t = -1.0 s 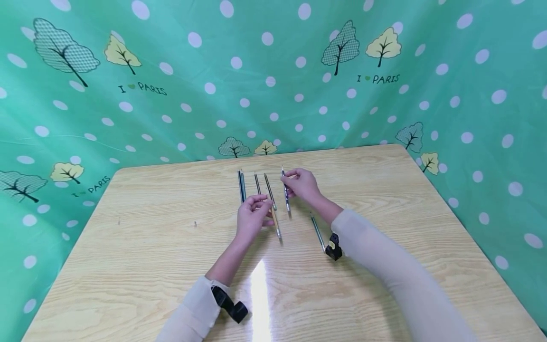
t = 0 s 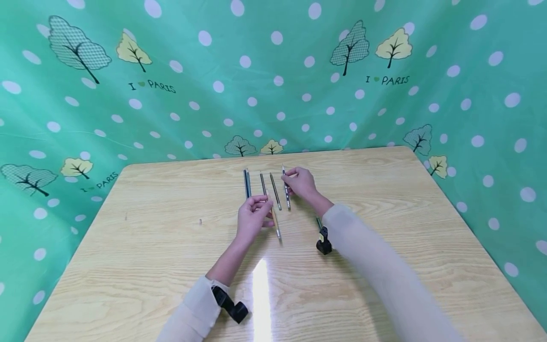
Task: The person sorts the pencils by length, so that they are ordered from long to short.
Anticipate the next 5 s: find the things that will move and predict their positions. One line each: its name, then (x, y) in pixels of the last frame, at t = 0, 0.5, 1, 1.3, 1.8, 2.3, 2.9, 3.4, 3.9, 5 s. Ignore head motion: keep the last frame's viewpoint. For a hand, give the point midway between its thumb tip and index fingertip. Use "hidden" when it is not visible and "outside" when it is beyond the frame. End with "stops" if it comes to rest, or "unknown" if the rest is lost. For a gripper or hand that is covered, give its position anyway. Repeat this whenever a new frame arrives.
yellow pencil: (276, 221) (275, 221) (274, 221) (274, 221) (274, 220) (274, 221) (274, 220) (275, 219) (275, 218) (286, 204)
left hand: (267, 201) (266, 200) (266, 201) (266, 202) (266, 202) (266, 202) (266, 202) (266, 200) (267, 198) (280, 185)
right hand: (281, 177) (280, 178) (278, 179) (278, 178) (278, 180) (277, 181) (278, 181) (279, 181) (282, 181) (307, 190)

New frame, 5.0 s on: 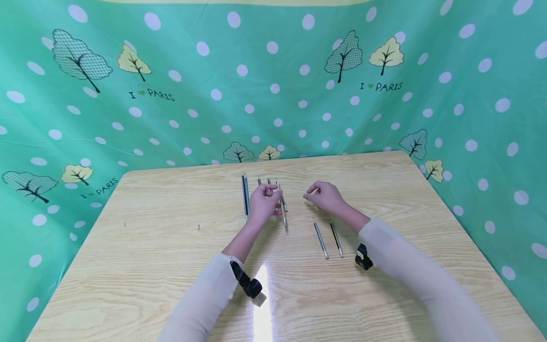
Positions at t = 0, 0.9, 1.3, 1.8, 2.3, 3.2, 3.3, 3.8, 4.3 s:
yellow pencil: (283, 209) (291, 195) stops
left hand: (277, 190) (285, 179) (286, 179) (286, 181) (287, 184) (290, 184) (292, 185) (298, 194) (308, 218)
right hand: (303, 195) (311, 214) (313, 219) (316, 215) (317, 213) (323, 213) (325, 213) (333, 218) (332, 223)

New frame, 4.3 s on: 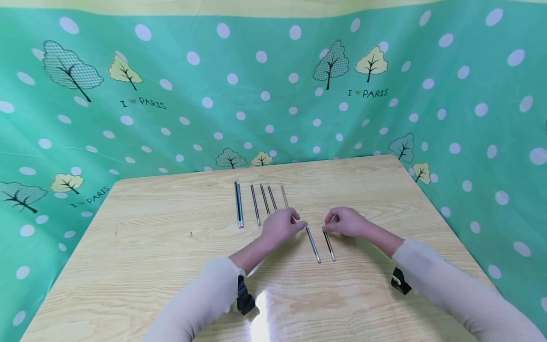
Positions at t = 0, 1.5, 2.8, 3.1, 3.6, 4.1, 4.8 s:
light blue striped pencil: (313, 243) (301, 240) (287, 233) (281, 231) (274, 230) stops
short black pencil: (329, 243) (333, 239) (329, 227) (323, 226) (315, 224) (305, 222) (292, 222)
left hand: (300, 223) (301, 234) (288, 221) (282, 219) (272, 216) (268, 214) (268, 212)
right hand: (324, 227) (320, 231) (316, 218) (314, 214) (307, 211) (297, 209) (284, 207)

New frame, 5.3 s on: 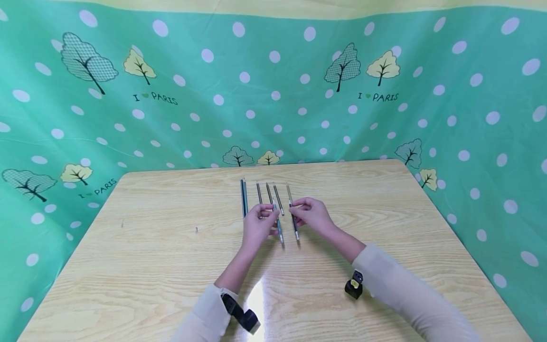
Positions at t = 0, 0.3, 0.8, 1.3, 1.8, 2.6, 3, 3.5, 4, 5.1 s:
light blue striped pencil: (279, 227) (280, 227) (282, 225) (292, 212) (300, 205) stops
short black pencil: (294, 223) (294, 224) (298, 223) (308, 215) (314, 208) (321, 207) (321, 208) (323, 208) (327, 207) (319, 201)
left hand: (274, 211) (274, 212) (275, 208) (287, 198) (296, 191) (301, 187) (300, 188) (297, 191) (298, 194) (300, 195)
right hand: (287, 208) (287, 209) (291, 207) (302, 200) (309, 194) (316, 193) (317, 194) (318, 194) (323, 193) (315, 188)

